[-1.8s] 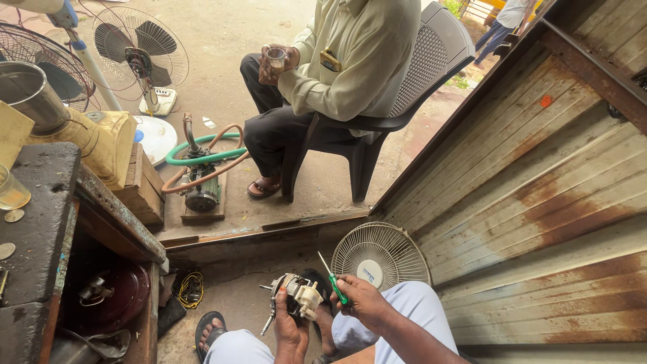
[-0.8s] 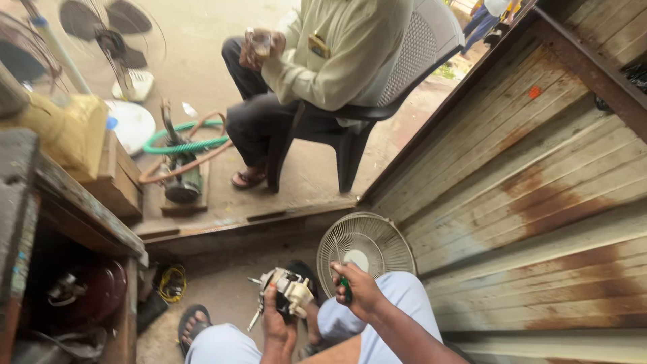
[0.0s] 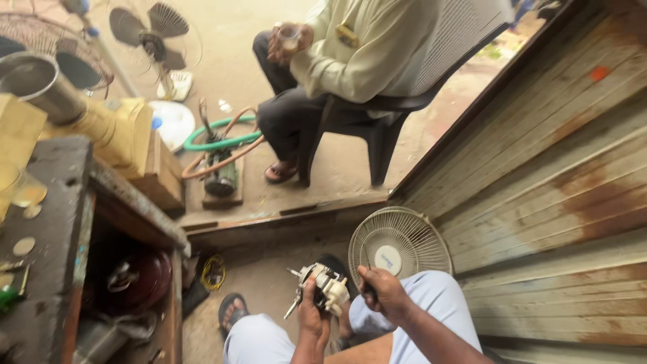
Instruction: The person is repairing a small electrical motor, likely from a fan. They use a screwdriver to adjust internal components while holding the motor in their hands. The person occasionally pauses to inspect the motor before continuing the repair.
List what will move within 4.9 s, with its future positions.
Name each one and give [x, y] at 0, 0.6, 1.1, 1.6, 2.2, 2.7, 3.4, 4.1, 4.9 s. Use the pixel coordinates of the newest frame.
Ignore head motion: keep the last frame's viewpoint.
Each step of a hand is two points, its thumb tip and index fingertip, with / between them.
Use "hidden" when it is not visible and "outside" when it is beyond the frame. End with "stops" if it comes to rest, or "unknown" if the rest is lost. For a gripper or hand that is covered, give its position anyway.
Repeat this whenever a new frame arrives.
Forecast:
small green-handled screwdriver: [368, 286] [329, 268] [335, 264] [341, 266] [343, 266] [346, 274] [351, 280] [350, 278] [354, 275]
left hand: [309, 273]/[319, 266] [320, 277]/[330, 272] [321, 277]/[330, 274] [326, 278]/[332, 275] [324, 279]/[331, 276] stops
right hand: [363, 268]/[361, 285] [331, 272]/[333, 268] [334, 271]/[339, 270] [341, 275]/[347, 275] [344, 279]/[348, 274] [341, 280]/[346, 274] [345, 285]/[352, 279] [345, 284]/[349, 281] [343, 282]/[345, 279]

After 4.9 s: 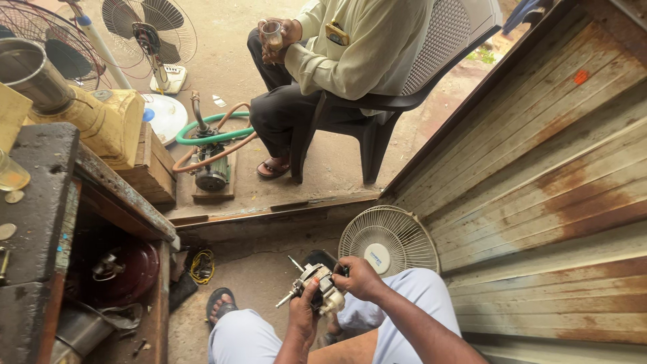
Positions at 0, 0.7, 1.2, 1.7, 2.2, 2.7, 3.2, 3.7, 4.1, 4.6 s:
small fan motor with cream gearbox: [318, 287] [301, 278] [295, 283] [295, 283] [298, 278] [295, 281] [298, 281] stops
small green-handled screwdriver: [342, 270] [335, 279] [328, 283] [320, 280] [321, 277] [321, 281] [323, 279] [323, 273] stops
left hand: [315, 275]/[323, 274] [281, 266]/[293, 258] [271, 278]/[286, 264] [273, 278]/[285, 265] [275, 270]/[288, 259] [272, 273]/[286, 261] [273, 274]/[288, 261] [278, 271]/[294, 260] stops
right hand: [330, 277]/[333, 274] [334, 286]/[333, 271] [332, 290]/[335, 284] [322, 287]/[325, 280] [323, 284]/[325, 277] [322, 289]/[323, 283] [318, 299]/[320, 283] [324, 278]/[326, 263] [320, 279]/[327, 261] [327, 279]/[326, 263]

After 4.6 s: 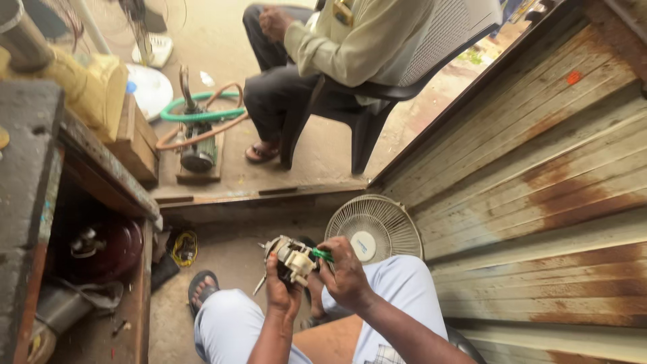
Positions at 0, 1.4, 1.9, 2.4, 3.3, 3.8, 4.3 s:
right hand: [319, 261]/[320, 245] [322, 254]/[325, 242] [318, 262]/[323, 243] [320, 264]/[320, 249] [316, 274]/[320, 261] [326, 268]/[328, 259] [323, 263]/[328, 255]

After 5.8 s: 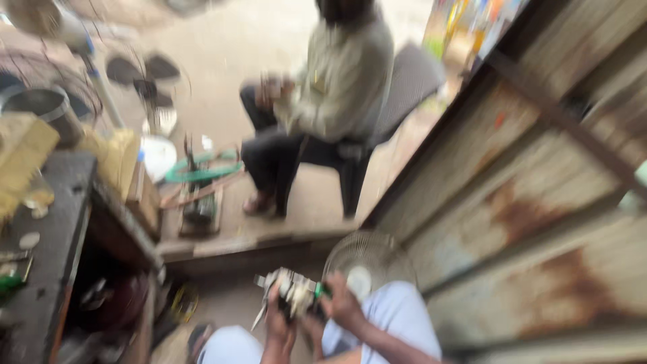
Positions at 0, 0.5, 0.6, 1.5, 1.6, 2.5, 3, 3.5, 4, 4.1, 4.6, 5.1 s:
left hand: [271, 275]/[284, 263] [271, 288]/[282, 275] [271, 289]/[282, 276] [272, 290]/[284, 280] [271, 289]/[283, 277] [271, 291]/[280, 280] stops
right hand: [311, 290]/[317, 272] [316, 304]/[321, 295] [317, 304]/[321, 297] [316, 299]/[322, 296] [316, 296]/[324, 297] [310, 296]/[319, 297] [310, 292]/[318, 293] [310, 296]/[319, 293] [311, 296]/[318, 287] [312, 299]/[317, 289] stops

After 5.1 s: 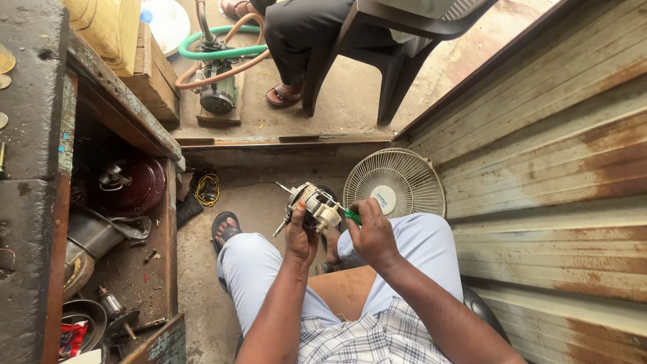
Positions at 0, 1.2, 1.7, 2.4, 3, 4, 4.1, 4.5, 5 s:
small fan motor with cream gearbox: [315, 207] [313, 204] [311, 203] [308, 205] [279, 211] [272, 220] [271, 221] [282, 216] [288, 217]
small green-handled screwdriver: [346, 211] [345, 206] [348, 201] [354, 196] [35, 315] [338, 206] [349, 217] [322, 252] [321, 245]
left hand: [300, 202]/[308, 190] [301, 194]/[311, 189] [302, 193]/[310, 186] [301, 194]/[309, 191] [274, 208]/[285, 202] [246, 223]/[269, 203] [246, 223]/[267, 203] [264, 219]/[278, 200] [274, 219]/[287, 205]
right hand: [346, 217]/[353, 206] [345, 200]/[348, 203] [348, 198]/[353, 201] [354, 196]/[357, 185] [64, 307]/[33, 298] [316, 210]/[316, 205] [331, 222]/[328, 217] [297, 217]/[299, 234] [297, 224]/[302, 235]

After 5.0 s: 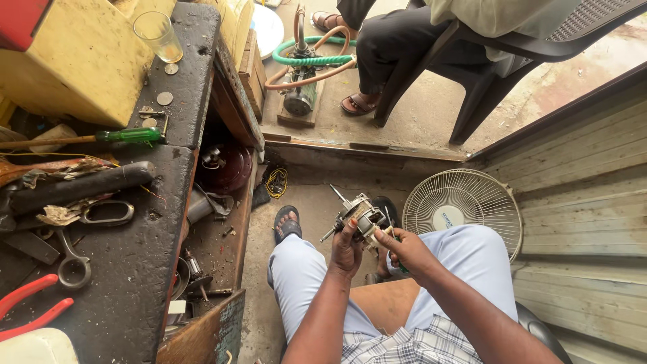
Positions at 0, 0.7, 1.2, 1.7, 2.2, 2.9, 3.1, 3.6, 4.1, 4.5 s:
small fan motor with cream gearbox: [364, 220] [380, 223] [361, 231] [361, 229] [355, 232] [360, 232] stops
small green-handled screwdriver: [394, 253] [400, 254] [404, 255] [429, 251] [432, 255] [411, 237] [407, 228] [411, 230] [405, 228] [406, 233]
long metal screw: hidden hidden hidden [404, 240] [408, 244] [401, 232] [399, 228] [394, 220] [393, 224] [392, 227]
left hand: [352, 220]/[363, 209] [348, 219]/[380, 215] [325, 218]/[361, 208] [327, 217]/[359, 208] [318, 222]/[360, 207] [324, 215]/[362, 206] [326, 213]/[362, 205] [335, 213]/[367, 209] [331, 212]/[363, 203] [333, 216]/[365, 213]
right hand: [373, 228]/[375, 240] [382, 252]/[399, 230] [393, 266]/[394, 242] [415, 254]/[410, 246] [413, 258]/[409, 248] [392, 238]/[391, 231] [395, 231]/[392, 223] [397, 229]/[398, 221] [394, 228]/[395, 224] [395, 234]/[397, 231]

